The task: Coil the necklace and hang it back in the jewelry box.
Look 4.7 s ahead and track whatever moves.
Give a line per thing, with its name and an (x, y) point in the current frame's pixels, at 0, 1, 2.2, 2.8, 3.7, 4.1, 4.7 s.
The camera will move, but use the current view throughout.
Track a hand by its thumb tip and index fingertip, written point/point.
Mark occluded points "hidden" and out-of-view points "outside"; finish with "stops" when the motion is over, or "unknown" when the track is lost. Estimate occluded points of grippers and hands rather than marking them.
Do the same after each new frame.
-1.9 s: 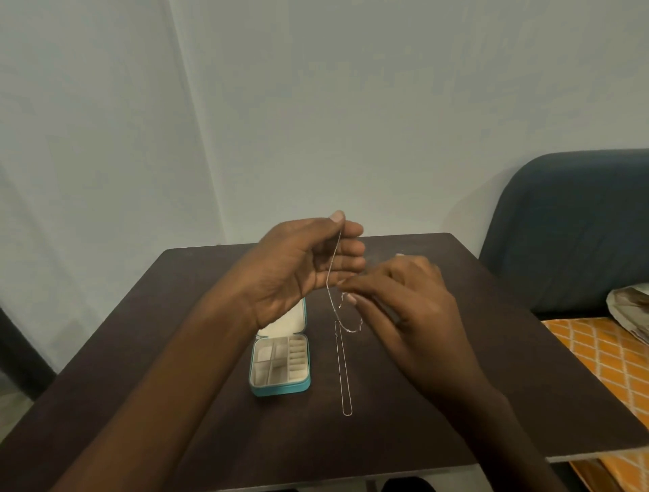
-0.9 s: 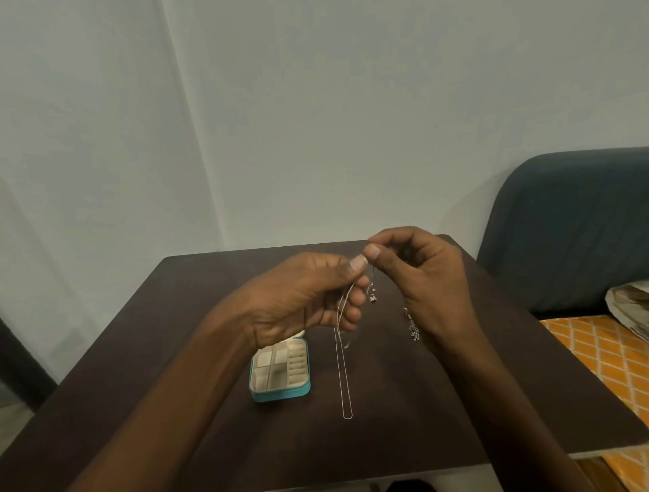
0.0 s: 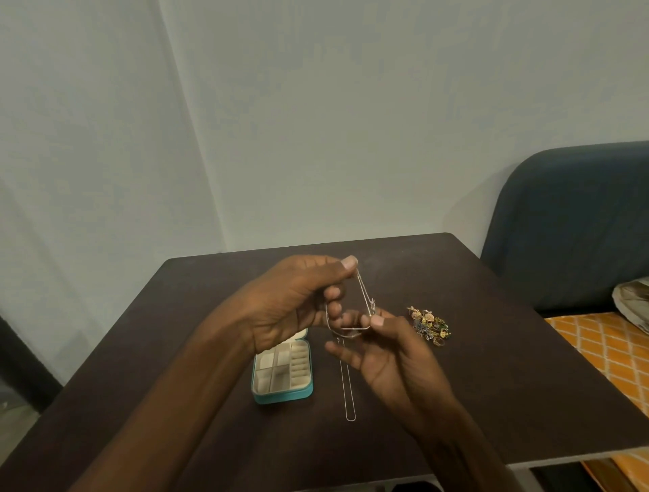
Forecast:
silver necklace with pendant: (357, 306) (347, 319) (340, 312) (342, 307) (329, 318) (339, 318) (338, 294)
left hand: (358, 261)/(360, 277) (369, 260)/(371, 266) (363, 237)/(371, 268) (360, 234)/(364, 271) (352, 233)/(360, 267) (340, 246)/(351, 279) (333, 259)/(340, 249)
right hand: (362, 321)/(357, 324) (356, 296)/(337, 289) (343, 308)/(334, 292) (342, 334)/(331, 331) (335, 306)/(319, 305) (372, 308)/(354, 297) (342, 330)/(333, 318)

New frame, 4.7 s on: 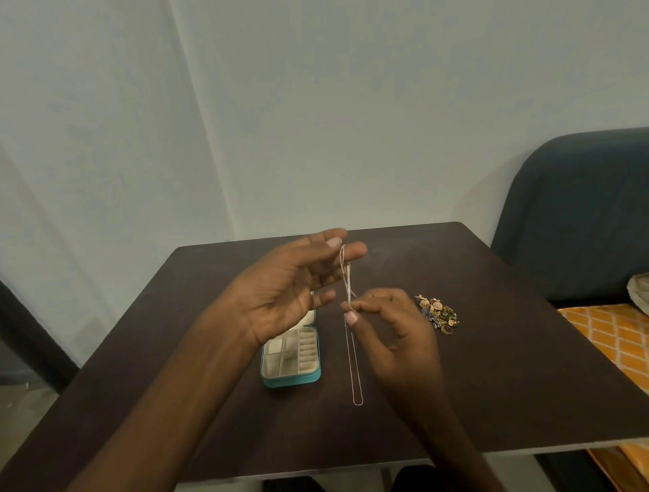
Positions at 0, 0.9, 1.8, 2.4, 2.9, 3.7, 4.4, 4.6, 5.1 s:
silver necklace with pendant: (347, 279) (365, 296) (364, 306) (365, 315) (360, 319) (360, 328) (355, 323) (352, 322) (348, 297)
left hand: (342, 244)/(350, 235) (367, 280)/(373, 248) (376, 289)/(366, 244) (365, 290)/(365, 252) (363, 296)/(375, 282) (370, 307)/(375, 302) (365, 326)/(375, 301) (359, 322)/(368, 301) (349, 273)/(361, 260)
right hand: (351, 315)/(342, 303) (369, 278)/(363, 267) (373, 297)/(352, 291) (361, 306)/(355, 311) (365, 324)/(349, 322) (349, 325)/(338, 323) (350, 327)/(338, 327) (355, 338)/(333, 325) (376, 285)/(341, 300)

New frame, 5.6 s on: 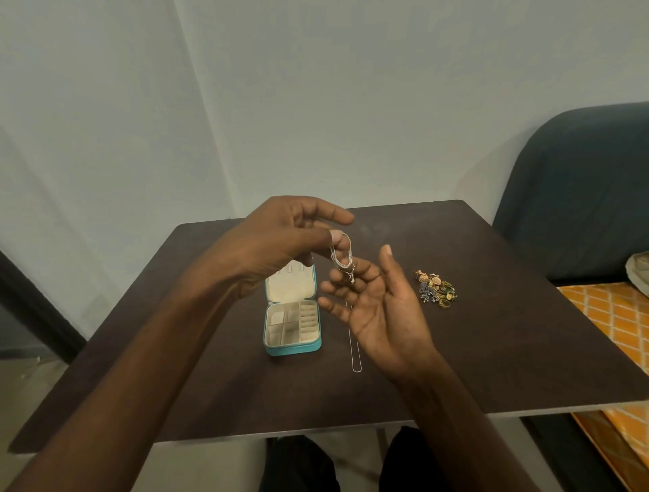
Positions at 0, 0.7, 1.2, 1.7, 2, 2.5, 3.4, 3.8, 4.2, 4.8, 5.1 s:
silver necklace with pendant: (344, 257) (334, 246) (330, 256) (337, 252) (339, 260) (339, 265) (348, 271) (350, 275) (351, 281) (344, 275) (339, 269)
left hand: (341, 236)/(355, 223) (333, 222)/(344, 208) (335, 231)/(350, 216) (346, 256)/(349, 235) (345, 256)/(345, 222) (335, 246)/(343, 224) (352, 257)/(364, 242) (351, 258)/(362, 247) (358, 268)/(352, 260) (348, 268)/(355, 240) (345, 218)/(350, 231)
right hand: (383, 247)/(338, 264) (347, 272)/(338, 262) (334, 252)/(328, 247) (339, 259)/(332, 268) (340, 268)/(329, 272) (337, 271)/(330, 280) (338, 275)/(335, 265) (345, 276)/(331, 273) (346, 278)/(329, 276) (353, 283)/(341, 272) (354, 246)/(343, 221)

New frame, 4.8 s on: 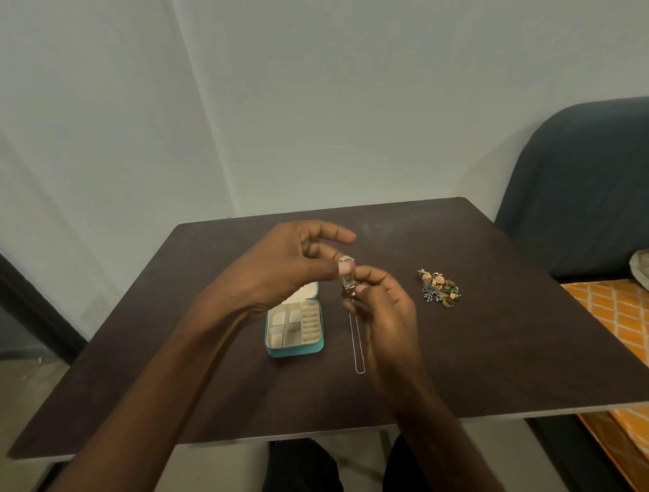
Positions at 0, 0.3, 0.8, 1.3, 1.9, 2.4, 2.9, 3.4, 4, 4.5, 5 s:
silver necklace with pendant: (348, 276) (343, 270) (333, 269) (298, 266) (273, 267) (276, 273) (272, 283) (274, 272) (277, 274) stops
teal jewelry box: (294, 317) (294, 317) (294, 317) (294, 317) (294, 317) (288, 302) (286, 301) (290, 304) stops
left hand: (352, 269)/(359, 240) (350, 218)/(354, 231) (271, 170)/(311, 209) (253, 194)/(290, 219) (234, 230)/(252, 240) (257, 252)/(282, 271) (262, 260)/(271, 270) (280, 270)/(280, 263) (280, 276)/(279, 262) (279, 274)/(278, 261) (283, 280)/(278, 262)
right hand: (356, 284)/(345, 273) (358, 247)/(346, 221) (333, 254)/(327, 243) (299, 245)/(309, 247) (274, 250)/(285, 255) (275, 261)/(284, 265) (271, 267)/(279, 271) (275, 258)/(282, 262) (283, 260)/(289, 262) stops

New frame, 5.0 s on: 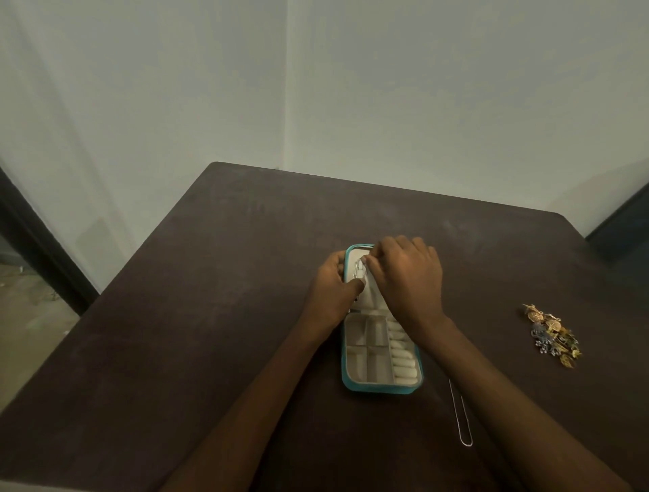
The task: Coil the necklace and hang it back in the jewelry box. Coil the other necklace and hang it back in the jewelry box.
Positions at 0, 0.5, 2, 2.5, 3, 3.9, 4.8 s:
teal jewelry box: (378, 322) (379, 322) (381, 323) (391, 323) (405, 331) (455, 365) (531, 409)
left hand: (361, 281)/(358, 255) (354, 271)/(360, 257) (354, 278)/(354, 258) (343, 258)/(352, 258) (347, 261)/(355, 265) (351, 263)/(356, 272) (339, 271)/(344, 273)
right hand: (371, 257)/(381, 260) (374, 258)/(382, 266) (373, 285)/(371, 280) (488, 326)/(485, 318) (495, 411)/(496, 398) (427, 411)/(420, 381) (419, 403)/(411, 368)

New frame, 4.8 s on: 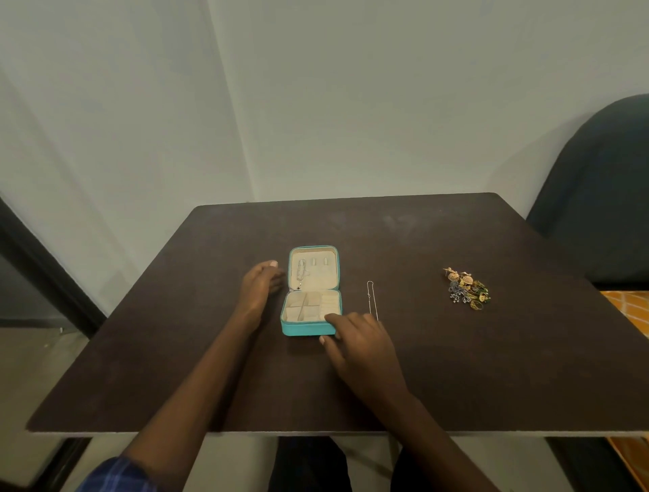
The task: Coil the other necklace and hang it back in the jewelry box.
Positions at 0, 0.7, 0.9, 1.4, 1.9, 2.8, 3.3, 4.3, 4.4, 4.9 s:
plain silver chain necklace: (372, 303) (372, 303) (372, 303) (374, 321) (380, 325) (388, 313) (344, 291) (338, 328) (344, 322) (353, 294)
left hand: (277, 263)/(282, 265) (298, 258)/(303, 250) (378, 329)/(382, 319) (377, 356)/(381, 346) (365, 331)/(369, 321) (360, 273)/(364, 303) (300, 219)/(310, 224) (345, 280)/(359, 315) (344, 282)/(360, 318) (360, 291)/(370, 307)
right hand: (322, 338)/(325, 319) (393, 344)/(396, 337) (384, 342)/(398, 353) (385, 337)/(392, 348) (389, 326)/(388, 330) (405, 269)/(413, 280) (379, 326)/(368, 333) (349, 307)/(342, 305) (352, 300)/(347, 297) (368, 289)/(350, 279)

